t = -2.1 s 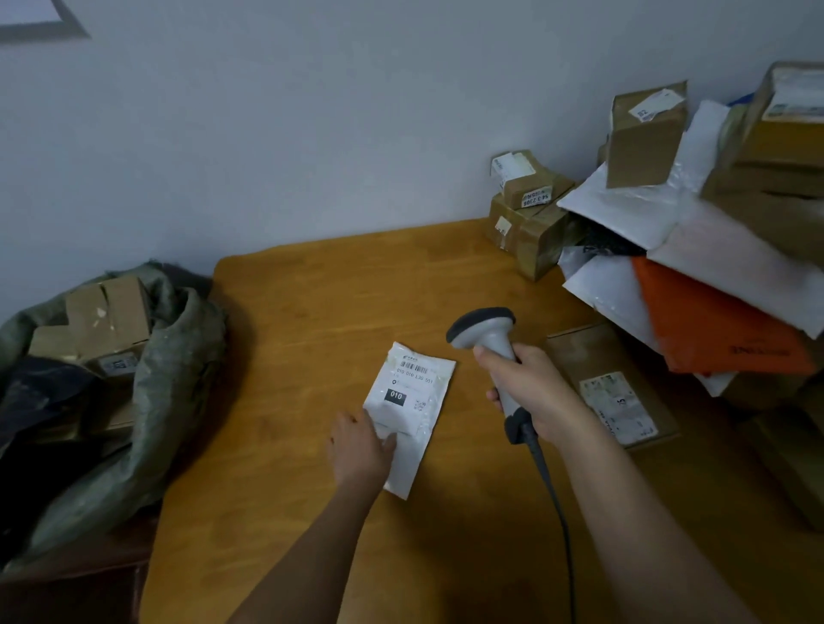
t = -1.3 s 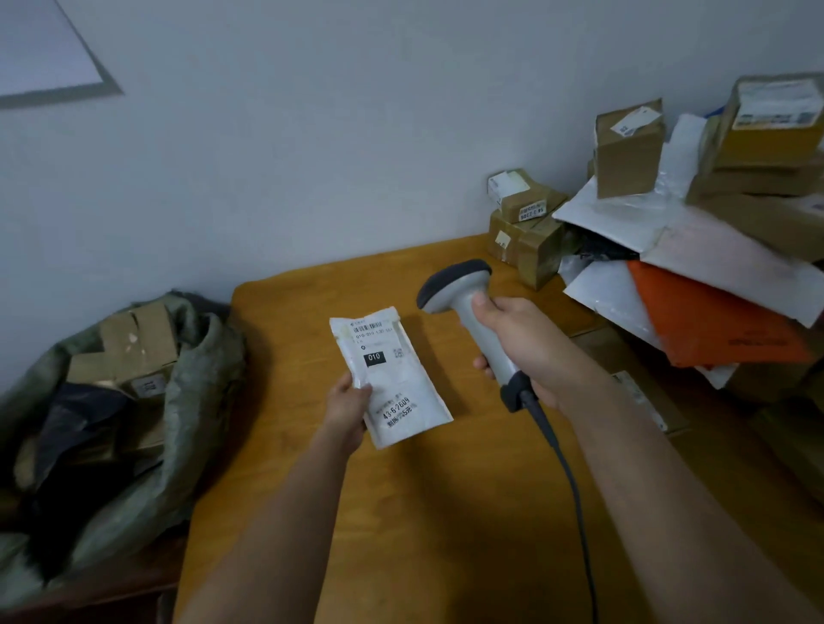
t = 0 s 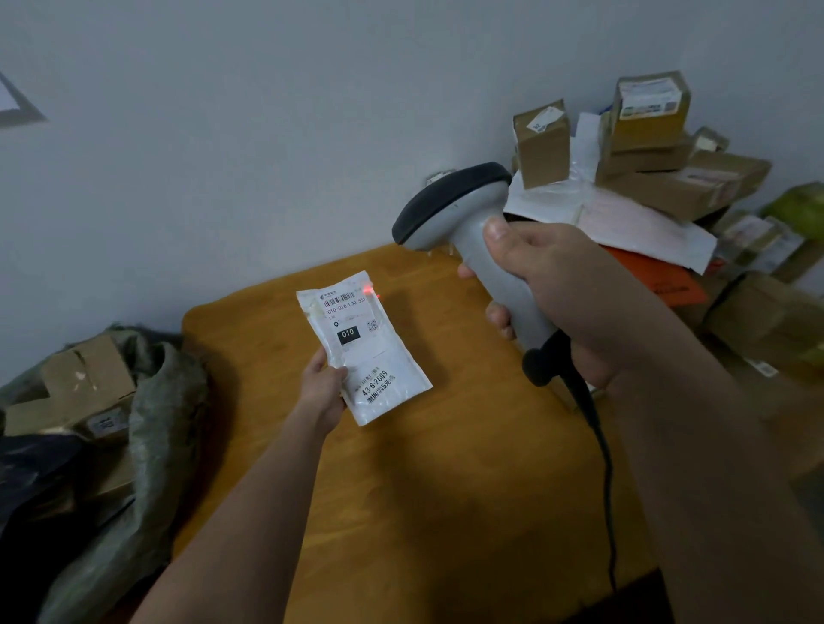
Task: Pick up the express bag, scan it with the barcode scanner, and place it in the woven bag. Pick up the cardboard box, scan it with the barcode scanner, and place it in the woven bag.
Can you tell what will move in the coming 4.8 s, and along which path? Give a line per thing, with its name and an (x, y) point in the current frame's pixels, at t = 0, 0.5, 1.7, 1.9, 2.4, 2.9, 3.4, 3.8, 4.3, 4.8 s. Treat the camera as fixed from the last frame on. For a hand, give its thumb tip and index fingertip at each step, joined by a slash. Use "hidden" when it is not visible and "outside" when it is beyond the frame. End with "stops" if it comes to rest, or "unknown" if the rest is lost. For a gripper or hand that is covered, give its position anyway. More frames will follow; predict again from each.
gray barcode scanner: (482, 246) (447, 237) (96, 394) (17, 399) outside (33, 386) (395, 325) (629, 302) (807, 194) outside
white express bag: (363, 347) (344, 350) (84, 403) (6, 442) outside outside stops
green woven sack: (97, 470) (97, 470) (97, 470) (90, 496) (115, 492) (88, 502) (148, 389) stops
left hand: (348, 373)/(345, 342) (331, 377)/(330, 343) outside/(16, 419) outside outside outside (236, 376)/(236, 355) (432, 330)/(427, 315) (603, 227)/(574, 195) (696, 105)/(598, 98)
right hand: (480, 217)/(461, 262) (440, 205)/(426, 247) (71, 432)/(80, 412) outside/(2, 418) outside (12, 414)/(21, 399) (369, 346)/(379, 334) (594, 316)/(607, 309) (756, 202)/(782, 191) (802, 108)/(808, 107)

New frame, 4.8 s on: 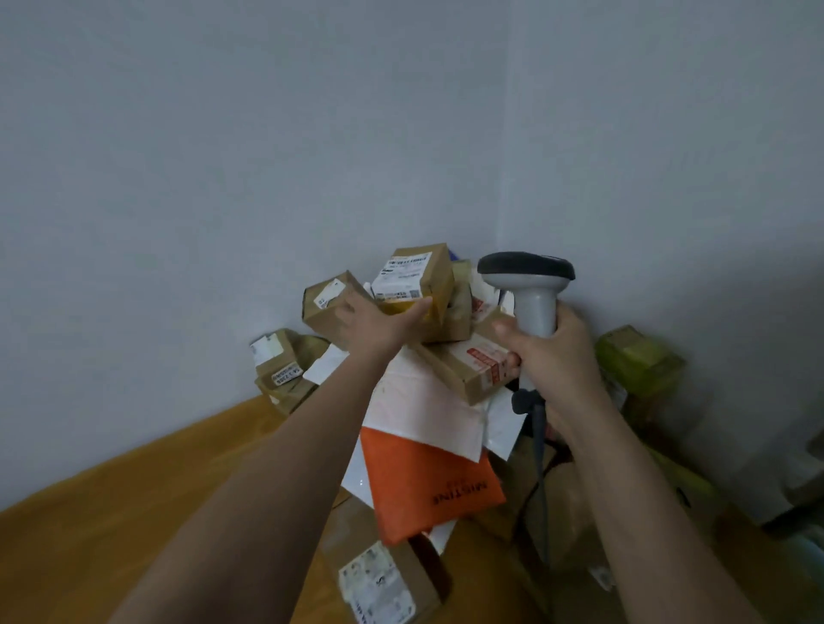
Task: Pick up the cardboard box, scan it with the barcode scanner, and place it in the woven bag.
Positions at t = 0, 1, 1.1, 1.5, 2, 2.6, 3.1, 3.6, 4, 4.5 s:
gray barcode scanner: (533, 306) (520, 304) (515, 306) (472, 307) (308, 325) (160, 397) (211, 485) (23, 605) outside outside
cardboard box with yellow end: (415, 280) (433, 290) (434, 289) (367, 315) (209, 368) (127, 414) (94, 471) outside outside outside
left hand: (428, 297)/(345, 287) (469, 365)/(385, 300) (467, 362)/(390, 304) (354, 366)/(328, 353) (220, 407)/(204, 401) (145, 454)/(127, 448) (72, 507)/(133, 492) outside outside outside
right hand: (497, 318)/(512, 310) (462, 303)/(492, 295) (456, 309)/(477, 295) (440, 294)/(447, 306) (296, 286)/(288, 343) (108, 346)/(144, 410) (120, 493)/(166, 498) outside outside outside

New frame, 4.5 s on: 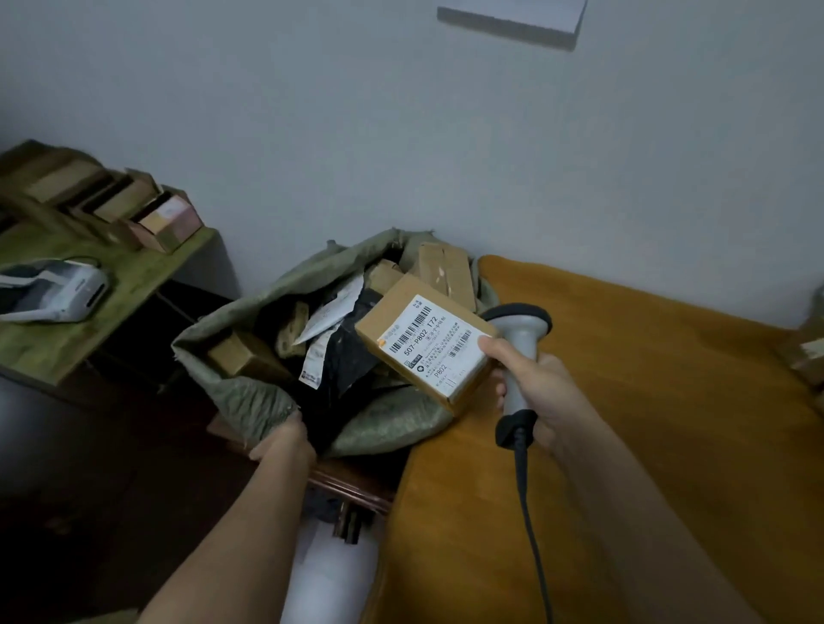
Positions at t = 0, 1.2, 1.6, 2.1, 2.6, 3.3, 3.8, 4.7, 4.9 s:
gray barcode scanner: (519, 350) (497, 332) (529, 337) (662, 356) outside outside outside outside outside
cardboard box with yellow end: (427, 340) (303, 351) stops
green woven sack: (332, 347) (328, 348) (331, 356) (410, 377) outside stops
left hand: (303, 405)/(302, 419) (310, 402)/(305, 404) (326, 390)/(313, 395) (473, 356)/(467, 357) (796, 405)/(770, 379) outside outside outside outside
right hand: (478, 338)/(479, 355) (462, 346)/(472, 346) (492, 350)/(503, 347) (622, 366)/(629, 359) outside outside outside outside outside

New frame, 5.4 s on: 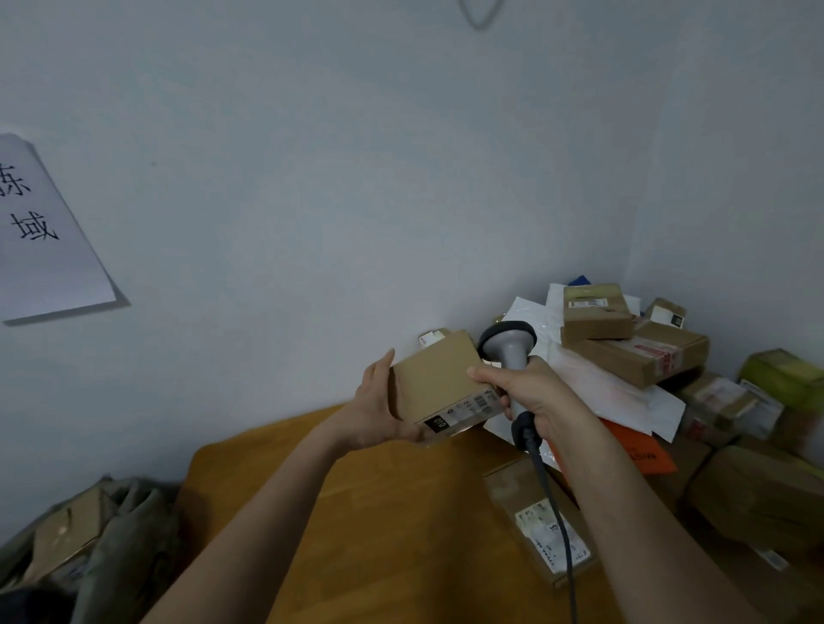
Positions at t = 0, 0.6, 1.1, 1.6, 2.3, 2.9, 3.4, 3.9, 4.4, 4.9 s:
gray barcode scanner: (514, 360) (519, 345) (507, 324) (518, 312) (468, 399) (259, 501) (139, 526) (62, 524) outside (113, 530)
small brown cardboard box: (444, 386) (407, 380) (392, 382) (381, 385) (398, 405) (218, 509) (121, 520) (67, 520) (31, 547) outside
green woven sack: (88, 553) (88, 553) (88, 553) (88, 553) (88, 553) (88, 553) (88, 553) outside outside outside
left hand: (433, 436)/(395, 351) (404, 399)/(402, 411) (396, 396)/(391, 410) (391, 398)/(381, 417) (382, 424)/(404, 440) (187, 524)/(217, 523) outside/(44, 576) outside outside outside
right hand: (466, 369)/(493, 372) (512, 328)/(500, 355) (502, 298)/(484, 329) (517, 285)/(493, 314) (432, 400)/(442, 408) (211, 524)/(263, 484) (81, 532)/(150, 512) (8, 523)/(68, 515) outside/(23, 518) (80, 546)/(112, 538)

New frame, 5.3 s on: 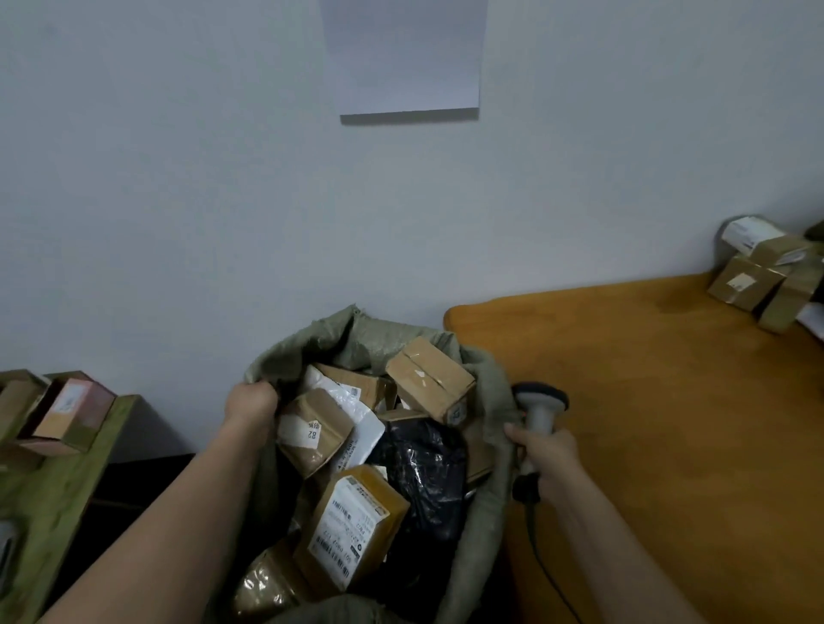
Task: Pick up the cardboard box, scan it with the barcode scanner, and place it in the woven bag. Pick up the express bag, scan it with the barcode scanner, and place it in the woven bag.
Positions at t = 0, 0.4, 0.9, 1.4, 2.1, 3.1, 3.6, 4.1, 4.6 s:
gray barcode scanner: (538, 422) (554, 308) (711, 210) (676, 355) (685, 444) outside outside outside outside
green woven sack: (376, 473) (357, 426) (398, 413) (412, 425) (416, 465) (385, 413) stops
left hand: (262, 384)/(263, 393) (236, 281)/(241, 292) (223, 225)/(236, 235) (301, 241)/(308, 264) (349, 334)/(295, 287) (559, 373)/(562, 356) (801, 414)/(793, 391) outside outside
right hand: (501, 427)/(523, 441) (511, 302)/(520, 304) (640, 207)/(670, 198) (623, 344)/(641, 354) (633, 440)/(643, 449) (799, 460)/(798, 466) outside outside outside

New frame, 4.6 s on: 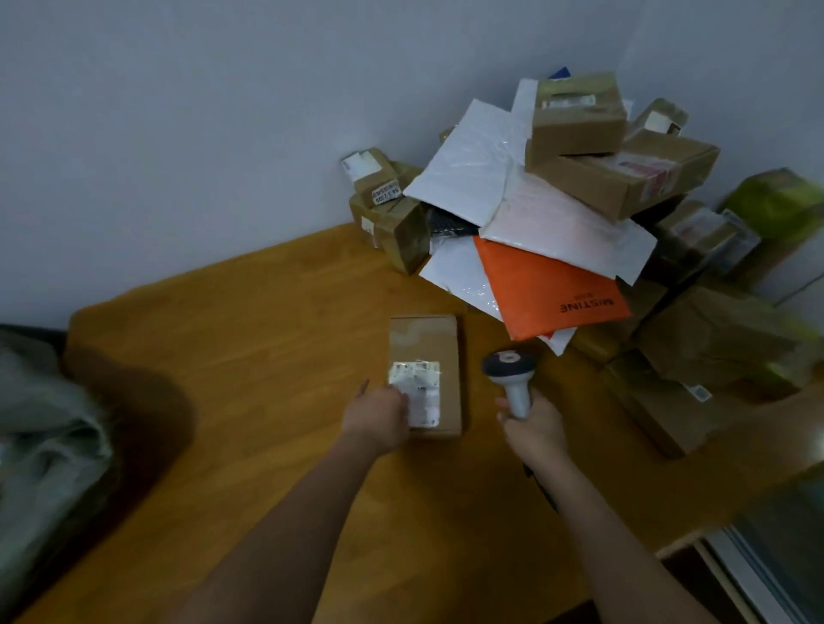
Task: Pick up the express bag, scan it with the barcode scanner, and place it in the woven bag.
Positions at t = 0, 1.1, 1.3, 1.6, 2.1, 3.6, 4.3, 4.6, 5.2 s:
gray barcode scanner: (515, 389) (381, 285) (365, 264) (365, 217) (265, 159) outside outside outside outside
flat long cardboard box: (425, 374) (315, 261) (293, 223) (268, 247) (253, 293) (211, 285) (224, 287) (225, 287) (229, 298)
left hand: (400, 409)/(404, 414) (250, 284)/(295, 268) (204, 281)/(256, 256) (184, 248)/(58, 186) (210, 319)/(188, 280) (186, 314)/(179, 313) (207, 315)/(198, 313) (207, 314)/(197, 313) (208, 326)/(203, 324)
right hand: (499, 415)/(499, 395) (331, 275)/(350, 283) (303, 281)/(332, 267) (292, 283)/(342, 218) (208, 198)/(250, 157) outside outside outside outside

